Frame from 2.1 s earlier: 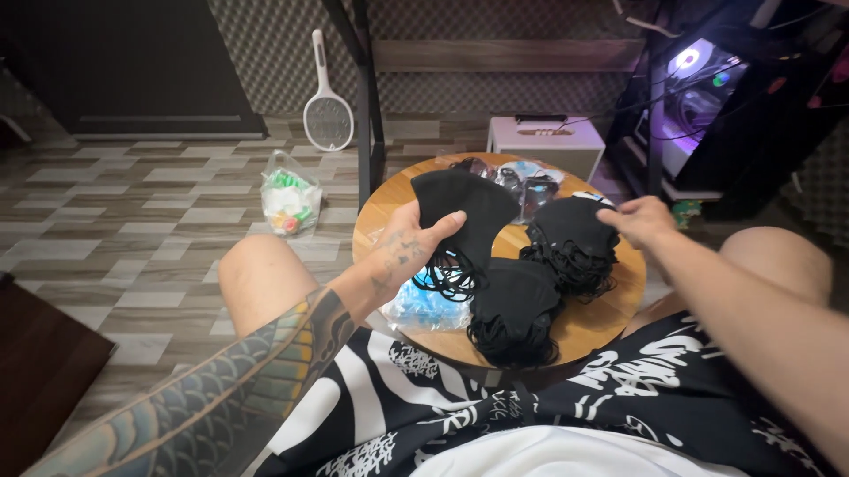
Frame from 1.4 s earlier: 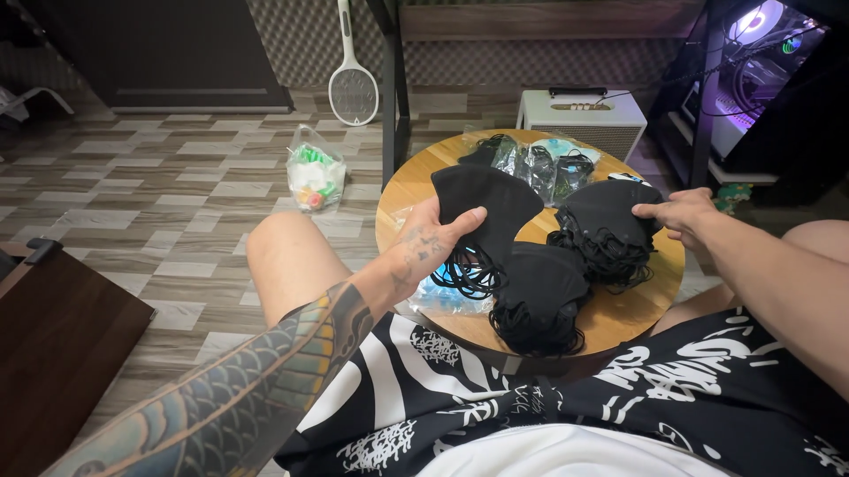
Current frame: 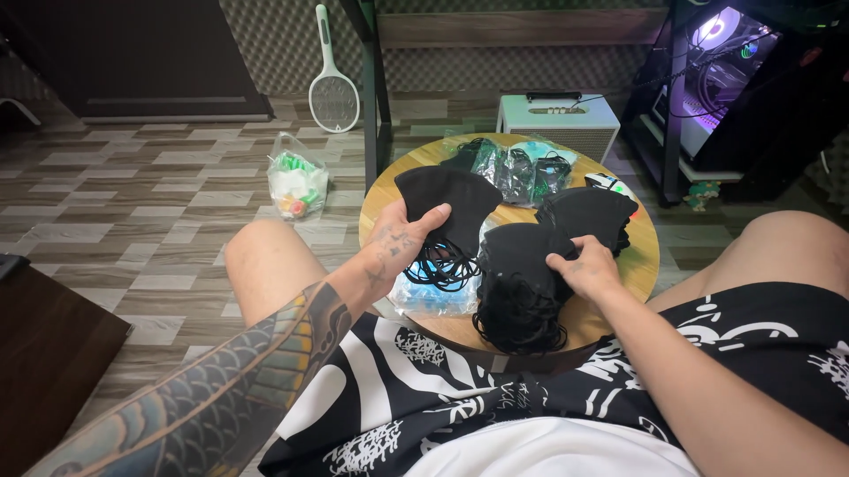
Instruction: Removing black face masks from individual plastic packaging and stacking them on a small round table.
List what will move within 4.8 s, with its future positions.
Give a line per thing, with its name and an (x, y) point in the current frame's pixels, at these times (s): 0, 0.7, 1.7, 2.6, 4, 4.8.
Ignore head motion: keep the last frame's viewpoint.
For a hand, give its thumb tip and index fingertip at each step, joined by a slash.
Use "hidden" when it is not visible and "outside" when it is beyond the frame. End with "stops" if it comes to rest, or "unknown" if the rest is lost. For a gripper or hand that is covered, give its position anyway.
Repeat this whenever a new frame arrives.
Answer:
stack of black face masks: (447, 209) (410, 186) (552, 210) (554, 205) (558, 152) (532, 237)
clear plastic bag: (432, 282) (432, 282) (436, 251) (503, 147) (494, 195) (514, 233)
left hand: (448, 205)/(444, 210) (413, 179)/(408, 191) (411, 267)/(397, 264) (468, 170)/(444, 140) (502, 194)/(530, 126) (521, 186)/(530, 68)
right hand: (549, 259)/(572, 247) (441, 166)/(435, 196) (555, 203)/(573, 206) (570, 199)/(567, 206) (557, 156)/(537, 139) (538, 210)/(516, 203)

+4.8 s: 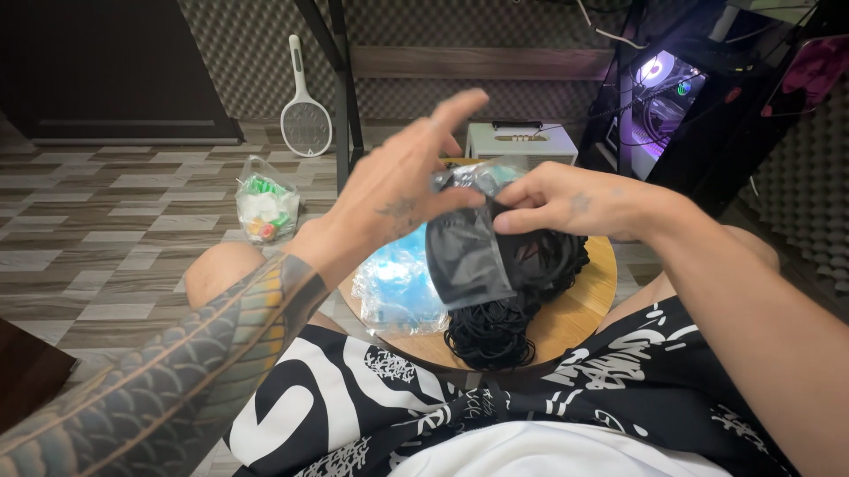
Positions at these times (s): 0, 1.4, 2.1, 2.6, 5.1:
stack of black face masks: (491, 249) (496, 213) (496, 201) (522, 234) hidden
clear plastic bag: (470, 241) (500, 200) (493, 185) (527, 207) hidden
left hand: (479, 202)/(482, 98) (496, 184)/(484, 184) (488, 180)/(472, 176) (501, 197)/(498, 195) (411, 208)/(415, 206)
right hand: (496, 225)/(476, 219) (516, 195)/(498, 196) (559, 203)/(546, 223) (580, 197)/(564, 189) outside/(847, 212)

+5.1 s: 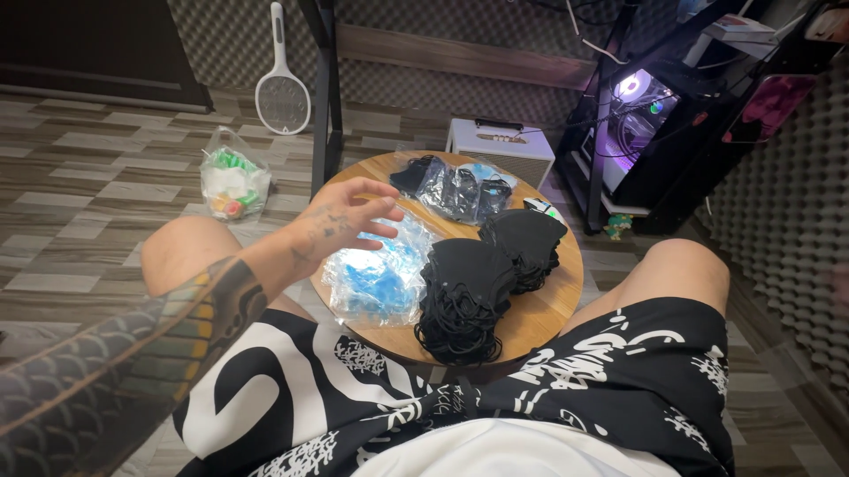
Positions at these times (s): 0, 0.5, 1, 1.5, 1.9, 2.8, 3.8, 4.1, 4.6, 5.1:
stack of black face masks: (468, 268) (463, 265) (475, 260) (447, 236) (435, 234) (427, 224) (457, 198) (464, 197) (459, 198) (447, 202)
black face mask: hidden hidden hidden hidden (478, 269) (474, 269) (456, 205) hidden hidden hidden
left hand: (396, 201)/(399, 199) (418, 232)/(424, 229) (424, 236)/(426, 227) (463, 217)/(450, 220) (423, 221)/(420, 216) (410, 215)/(410, 207) (446, 186)/(445, 182) (446, 185)/(452, 178) (455, 197)/(456, 209) (436, 201)/(439, 211)
right hand: (796, 261)/(792, 239) (488, 258)/(501, 237) (504, 264)/(512, 254) (485, 222)/(475, 224) (487, 256)/(501, 236) (500, 268)/(511, 254) (491, 192)/(496, 185) (491, 196)/(493, 188) (481, 187)/(480, 189) (486, 275)/(500, 250)

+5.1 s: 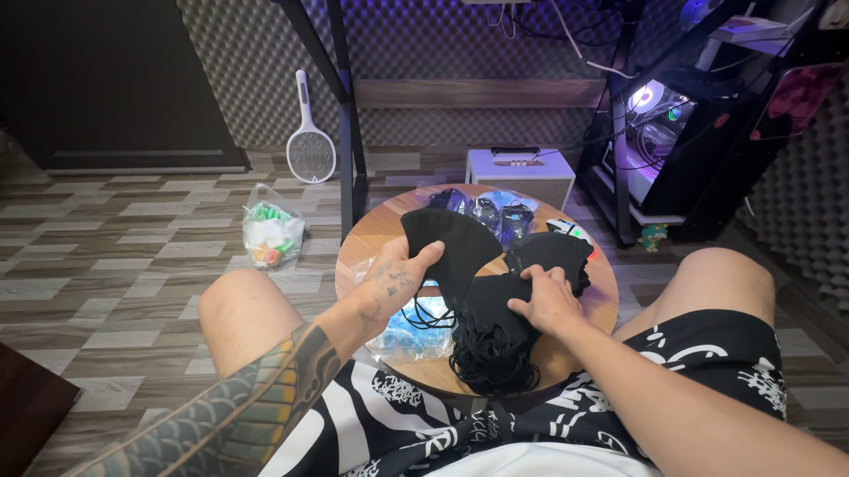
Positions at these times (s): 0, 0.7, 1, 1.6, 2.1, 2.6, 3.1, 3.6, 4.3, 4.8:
stack of black face masks: (451, 245) (435, 247) (420, 245) (458, 250) (468, 250) (484, 258) (477, 257) (457, 255) (450, 254) (422, 249)
black face mask: (499, 299) (504, 294) (518, 260) (472, 251) hidden hidden hidden hidden hidden hidden
black face mask: hidden hidden hidden hidden hidden hidden hidden (499, 303) (498, 297) (511, 235)
left hand: (449, 242)/(454, 249) (430, 242)/(433, 247) (415, 243)/(417, 246) (475, 243)/(475, 257) (465, 228)/(475, 252) (444, 209)/(460, 207) (480, 239)/(485, 255) (456, 248)/(457, 261) (449, 248)/(451, 261) (421, 243)/(423, 257)
right hand: (512, 305)/(524, 278) (535, 277)/(537, 273) (551, 243)/(551, 237) (507, 243)/(514, 234) (503, 232)/(507, 231) (515, 229)/(502, 226) (505, 225)/(493, 221) (513, 293)/(520, 276) (523, 288)/(528, 285) (543, 227)/(540, 218)

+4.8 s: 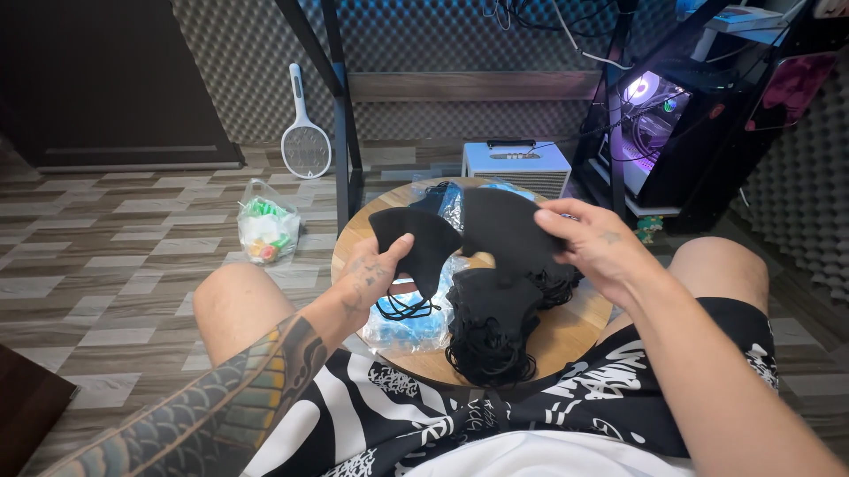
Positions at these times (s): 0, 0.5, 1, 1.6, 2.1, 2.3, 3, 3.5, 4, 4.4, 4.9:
stack of black face masks: (417, 242) (449, 242) (464, 249) (477, 267) (470, 254) (458, 248) (448, 250) (442, 252) (420, 244) (457, 254) (465, 255)
black face mask: (505, 228) (460, 244) hidden hidden hidden hidden hidden hidden hidden hidden hidden
black face mask: hidden hidden hidden hidden hidden hidden (494, 293) (499, 286) (490, 278) (469, 255) hidden
left hand: (415, 236)/(417, 250) (466, 233)/(464, 252) (450, 215)/(470, 241) (437, 223)/(443, 221) (469, 238)/(470, 245) (454, 241)/(458, 249) (437, 243)/(442, 246) (432, 245)/(436, 249) (414, 239)/(415, 247) (468, 249)/(463, 265) (457, 228)/(466, 256)
right hand: (537, 219)/(534, 210) (494, 233)/(497, 218) (493, 237)/(498, 230) (509, 243)/(496, 238) (500, 224)/(489, 219) (516, 213)/(497, 223) (509, 293)/(520, 277) (521, 272)/(523, 267) (512, 250)/(507, 246) (496, 238)/(496, 226) (492, 235)/(492, 225)

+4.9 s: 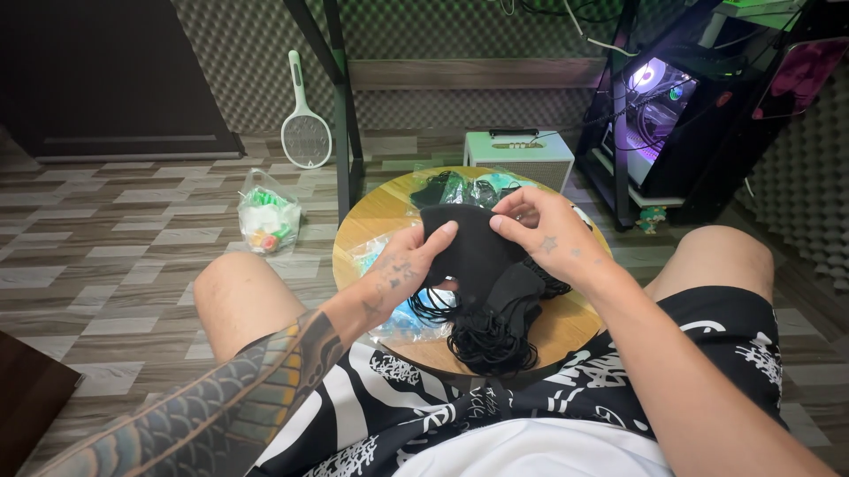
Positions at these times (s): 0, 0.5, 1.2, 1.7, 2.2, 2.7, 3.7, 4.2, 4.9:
stack of black face masks: (467, 242) (479, 247) (458, 240) (450, 241) (442, 243) (418, 238) (465, 253) (474, 262) (447, 249)
black face mask: hidden hidden hidden (498, 279) (503, 271) (474, 256) hidden hidden hidden
left hand: (460, 215)/(468, 244) (441, 201)/(460, 215) (449, 225)/(455, 244) (439, 228)/(444, 244) (432, 229)/(437, 245) (428, 231)/(431, 247) (456, 228)/(463, 245) (436, 217)/(446, 220) (449, 244)/(447, 252)
right hand: (494, 223)/(495, 213) (509, 213)/(493, 210) (514, 229)/(507, 235) (508, 290)/(522, 267) (526, 268)/(533, 258) (503, 234)/(494, 229) (488, 220)/(481, 216) (498, 233)/(485, 224) (515, 282)/(527, 263)

